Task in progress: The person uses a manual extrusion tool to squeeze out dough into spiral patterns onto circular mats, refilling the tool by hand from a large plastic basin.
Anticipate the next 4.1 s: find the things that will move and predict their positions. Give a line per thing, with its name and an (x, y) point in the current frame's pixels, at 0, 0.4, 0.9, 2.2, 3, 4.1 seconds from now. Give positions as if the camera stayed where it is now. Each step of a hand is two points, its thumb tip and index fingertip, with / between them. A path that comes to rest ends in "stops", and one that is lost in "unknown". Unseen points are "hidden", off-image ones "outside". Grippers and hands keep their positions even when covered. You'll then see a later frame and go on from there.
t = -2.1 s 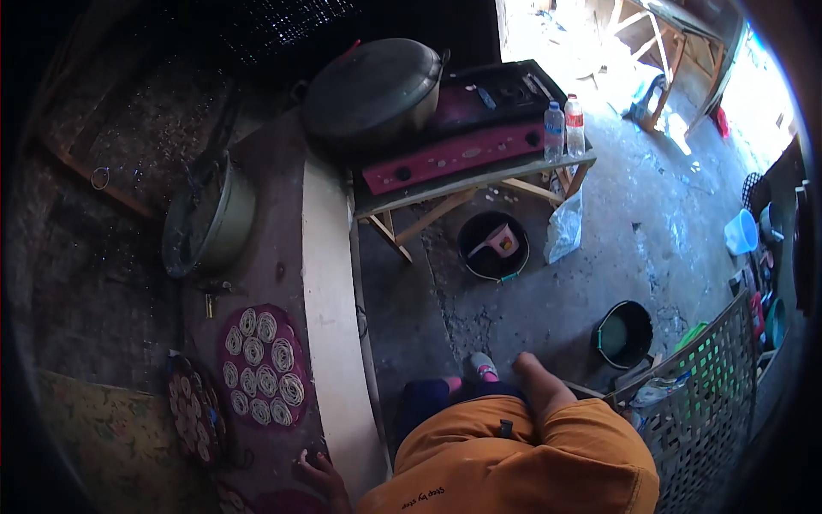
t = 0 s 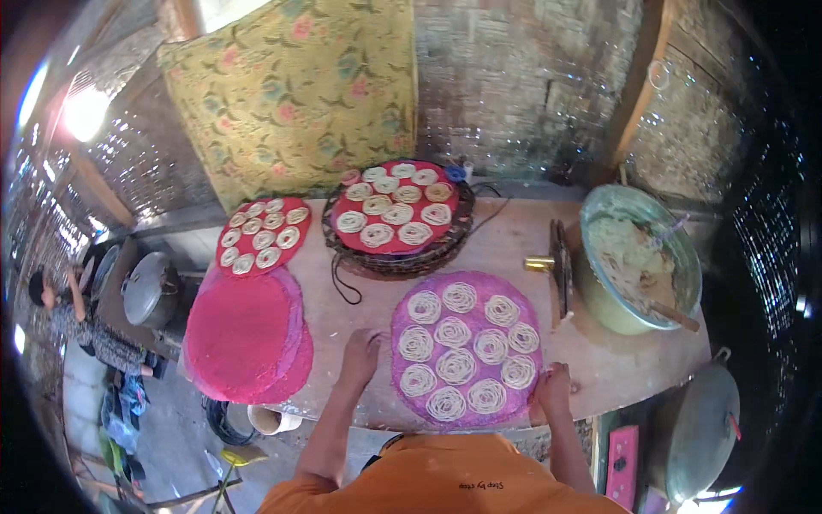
purple mesh mat with dough spirals: (465, 350) (465, 350) (462, 348) (458, 348) (288, 343) (265, 297)
left hand: (374, 343)/(374, 333) (385, 325)/(386, 319) (395, 319)/(388, 309) (391, 325)/(382, 320) (247, 313)/(241, 310) (321, 312)/(314, 306)
right hand: (546, 374)/(549, 365) (550, 369)/(553, 362) (554, 366)/(553, 372) (550, 370)/(550, 375) (387, 320)/(398, 323) (563, 309)/(580, 302)

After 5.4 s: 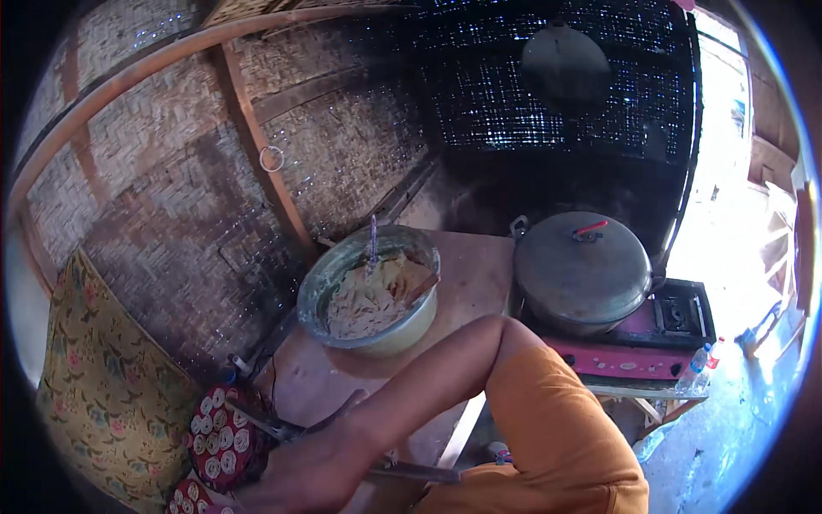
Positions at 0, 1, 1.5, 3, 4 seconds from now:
wooden dough press with brass barrel: (327, 443) (232, 367) (276, 399) (269, 404) (258, 467)
flat wooden spatula: (420, 289) (400, 281) (391, 277) (399, 286) (237, 425)
left hand: (347, 463)/(345, 461) (200, 378)/(184, 353) (292, 404)/(276, 408) (285, 411)/(278, 416) (275, 455)/(254, 454)
right hand: outside/(263, 510) (341, 311)/(341, 326) (407, 283)/(403, 282) (421, 266)/(414, 274) (312, 372)/(284, 374)

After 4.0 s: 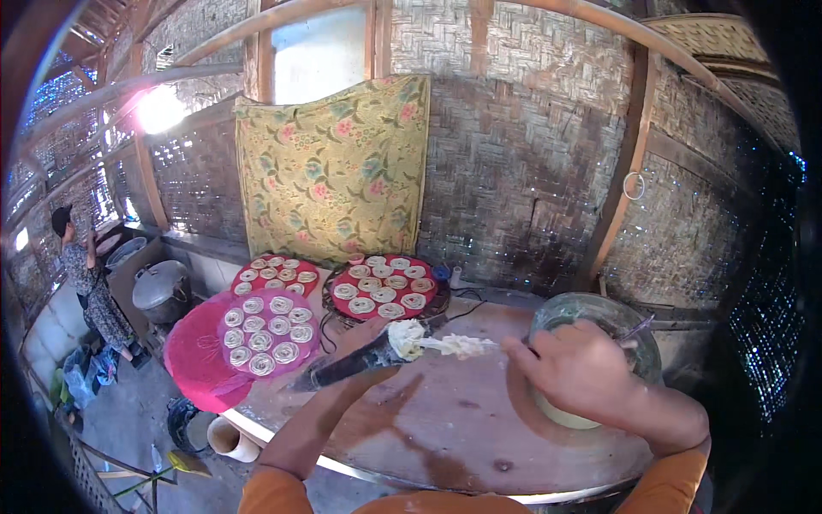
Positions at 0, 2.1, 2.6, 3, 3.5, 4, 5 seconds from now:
wooden dough press with brass barrel: (392, 347) (343, 312) (335, 320) (340, 332) (382, 375) (395, 402) (538, 315)
flat wooden spatula: (469, 346) (395, 323) (527, 307) (610, 406) stops
left hand: (415, 359)/(404, 339) (365, 320)/(352, 301) (348, 323)/(335, 301) (314, 299)/(319, 300) (368, 400)/(366, 379) (394, 434)/(396, 413) (201, 363)/(193, 356)
right hand: (533, 372)/(518, 348) (434, 377)/(423, 352) (563, 356)/(559, 353) (457, 387)/(427, 405) (439, 366)/(438, 347) (421, 410)/(420, 384) (553, 381)/(521, 368)

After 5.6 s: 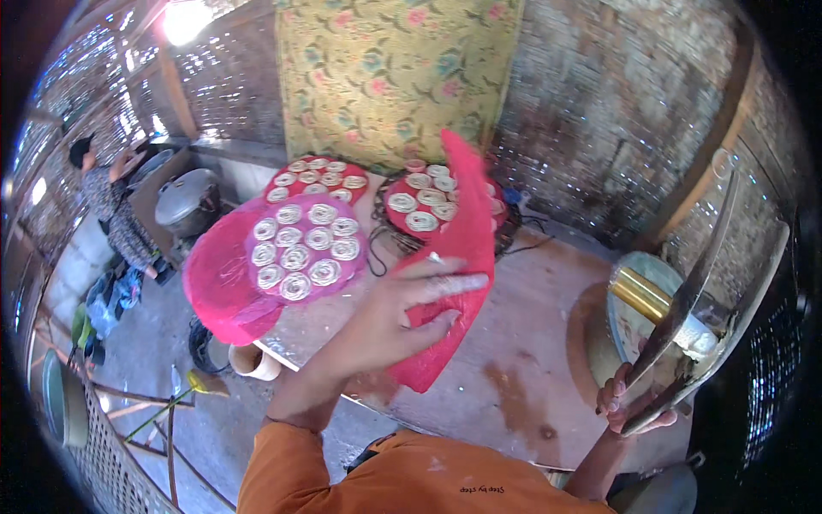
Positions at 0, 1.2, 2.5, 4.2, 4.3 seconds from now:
wooden dough press with brass barrel: (685, 328) (574, 395) (511, 373) (557, 365) (558, 365)
pink round mesh mat: (452, 263) (509, 366) stops
left hand: (441, 318)/(471, 277) (531, 245)/(587, 216) (425, 277)/(445, 287) (470, 415)/(475, 379) (470, 406)/(473, 368)
right hand: (675, 418)/(645, 339) (616, 412)/(540, 431) (557, 399)/(548, 427) (585, 411)/(569, 419) (586, 412)/(569, 419)

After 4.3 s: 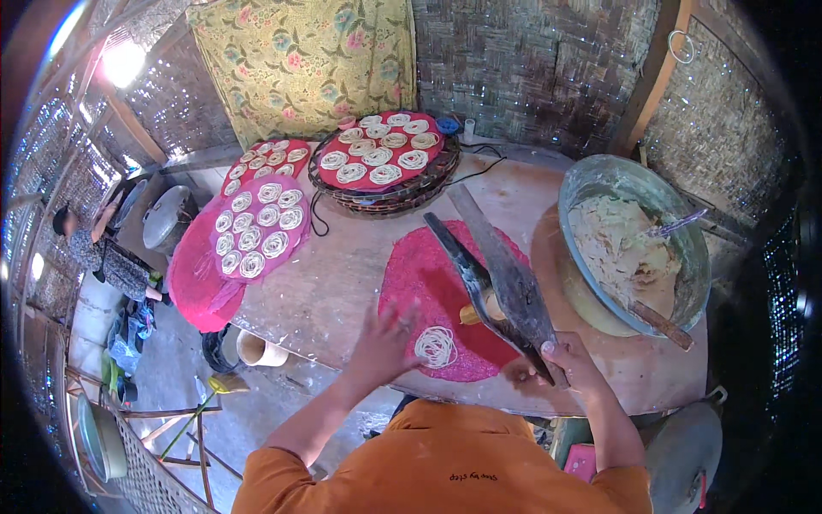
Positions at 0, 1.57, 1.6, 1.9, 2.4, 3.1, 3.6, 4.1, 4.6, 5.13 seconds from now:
wooden dough press with brass barrel: (503, 293) (402, 286) (407, 287) (432, 269) (442, 259) (437, 276) (432, 266) (432, 265) (471, 266) (483, 244)
left hand: (424, 351)/(418, 309) (287, 229)/(308, 240) (293, 230)/(314, 241) (338, 221)/(367, 221) (405, 279)/(423, 289) (294, 195)/(340, 164) (333, 217)/(362, 193) (327, 209)/(356, 195) (413, 230)/(436, 229) (453, 279)/(454, 280)
right hand: (545, 348)/(533, 357) (448, 288)/(458, 321) (452, 287)/(463, 320) (480, 285)/(488, 311) (490, 281)/(494, 304) (501, 285)/(494, 320) (475, 268)/(490, 306) (483, 272)/(497, 308) (519, 286)/(523, 313) (531, 276)/(527, 300)

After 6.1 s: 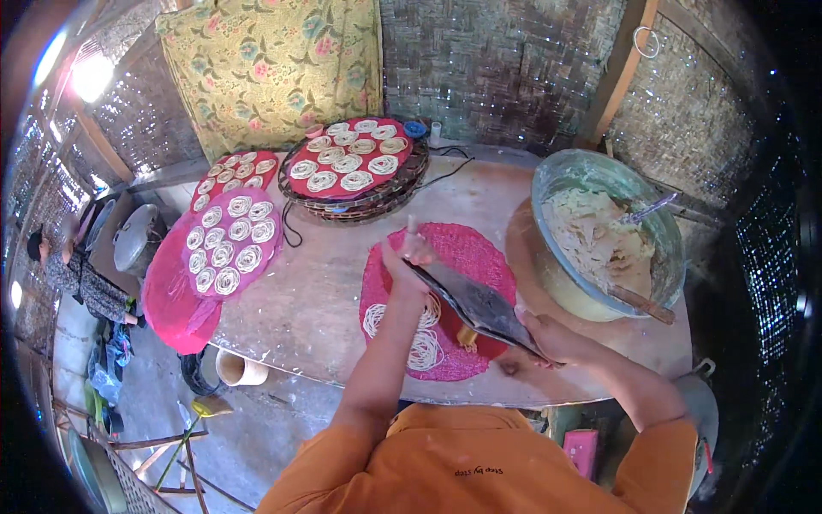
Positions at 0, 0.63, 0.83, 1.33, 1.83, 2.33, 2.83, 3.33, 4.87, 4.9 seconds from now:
wooden dough press with brass barrel: (475, 308) (476, 318) (480, 326) (489, 323) (523, 305) (538, 293) (448, 339) (510, 307) (404, 190) (402, 191)
flat wooden spatula: (641, 303) (641, 303) (641, 303) (641, 303) (641, 303) (641, 303) (641, 303) (641, 303) (621, 239) (624, 239)
left hand: (379, 239)/(414, 224) (370, 235)/(399, 237) (390, 242)/(418, 247) (444, 321)/(451, 329) (448, 366)/(466, 350) (450, 310)/(456, 296) (475, 372)/(484, 336) (478, 365)/(501, 345) (425, 203)/(410, 181) (421, 203)/(406, 181)
right hand: (520, 313)/(530, 356) (522, 325)/(523, 365) (527, 335)/(525, 374) (529, 344)/(510, 377) (553, 339)/(528, 363) (569, 331)/(545, 351) (517, 339)/(525, 347) (443, 427)/(400, 417) (640, 269)/(631, 259) (632, 269)/(622, 258)

